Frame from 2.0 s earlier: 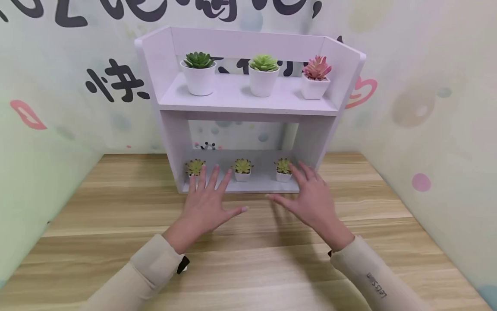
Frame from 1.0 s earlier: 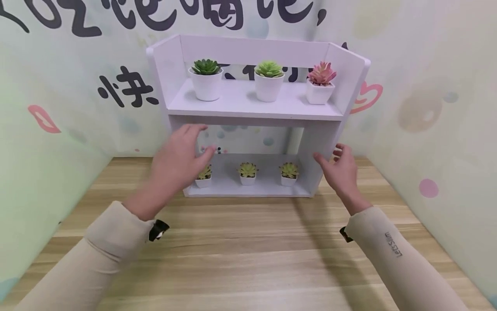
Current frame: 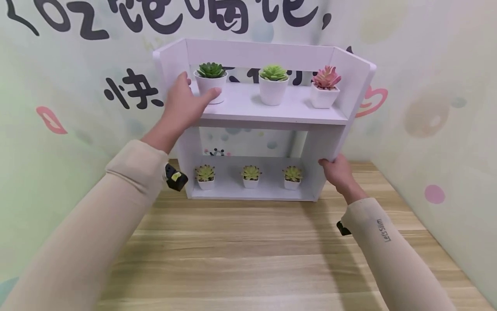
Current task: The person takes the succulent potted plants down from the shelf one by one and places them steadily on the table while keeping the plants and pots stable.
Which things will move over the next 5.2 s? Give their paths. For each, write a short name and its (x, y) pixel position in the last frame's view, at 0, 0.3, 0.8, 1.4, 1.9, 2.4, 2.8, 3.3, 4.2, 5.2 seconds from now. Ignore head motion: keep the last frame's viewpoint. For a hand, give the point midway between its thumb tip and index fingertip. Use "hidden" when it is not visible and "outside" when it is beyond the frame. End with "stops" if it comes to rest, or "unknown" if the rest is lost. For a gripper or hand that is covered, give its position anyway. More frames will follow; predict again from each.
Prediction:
dark green succulent in round white pot: (211, 84) (211, 83) (212, 82) (208, 84) (198, 120) (200, 162) (197, 177) (215, 192) (231, 199) (230, 198)
left hand: (201, 79) (206, 73) (215, 77) (213, 86) (204, 122) (203, 160) (199, 176) (217, 190) (231, 198) (228, 189)

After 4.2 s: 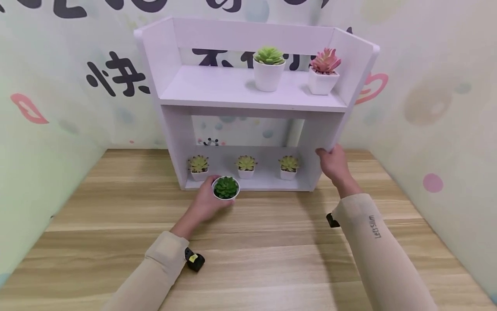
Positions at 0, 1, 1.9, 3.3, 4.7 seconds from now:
light green succulent in round white pot: (269, 69) (269, 69) (269, 69) (267, 68) (255, 126)
left hand: (225, 189) (222, 181) (240, 88) (266, 69) (256, 126)

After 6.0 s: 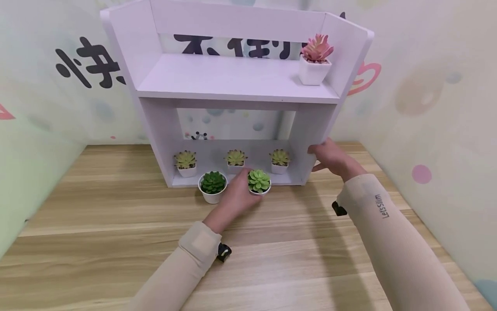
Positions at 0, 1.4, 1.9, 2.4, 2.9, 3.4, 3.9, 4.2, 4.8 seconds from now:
pink succulent in square white pot: (315, 61) (315, 61) (315, 61) (315, 61) (316, 60) (315, 58) (314, 79) (302, 121) (295, 173)
left hand: (256, 185) (282, 125) (295, 84) (309, 73) (312, 65) (315, 66) (312, 86) (301, 124) (296, 175)

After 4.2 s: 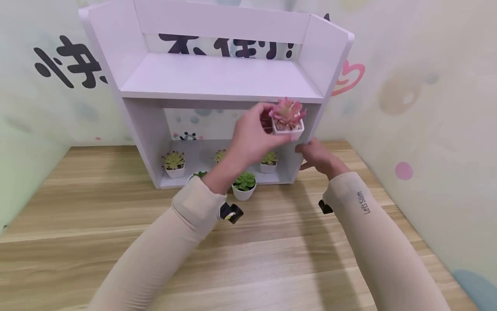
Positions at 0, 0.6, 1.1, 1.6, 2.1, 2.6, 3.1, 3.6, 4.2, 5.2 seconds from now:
pink succulent in square white pot: (287, 120) (283, 171) (286, 184) stops
left hand: (286, 123) (284, 174) (285, 186) (286, 189) (284, 182) (274, 166) (215, 152) (175, 154) (173, 161) (178, 160)

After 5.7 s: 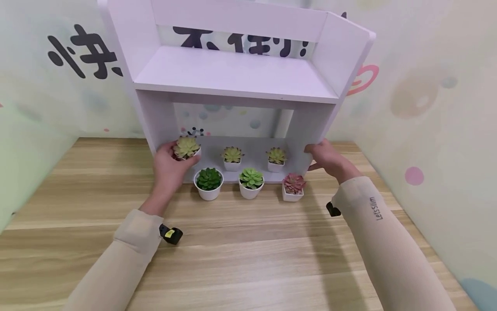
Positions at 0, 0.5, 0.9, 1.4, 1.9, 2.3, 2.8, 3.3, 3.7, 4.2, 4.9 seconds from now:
yellow-green succulent in square white pot: (187, 150) (207, 160) (225, 184) (236, 205) (234, 206) stops
left hand: (189, 150) (208, 161) (228, 185) (238, 206) (235, 206) (235, 206) (233, 201) (230, 178) (222, 153) (226, 156) (229, 158)

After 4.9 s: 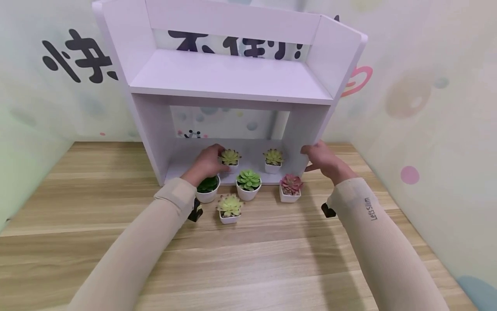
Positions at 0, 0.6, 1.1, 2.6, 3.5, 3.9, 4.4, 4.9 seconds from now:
yellow-green succulent in square white pot: (230, 160) (233, 154) (249, 159) (273, 203) (272, 209) stops
left hand: (226, 160) (229, 154) (246, 158) (270, 205) (266, 212) (276, 204) (271, 173) (267, 160)

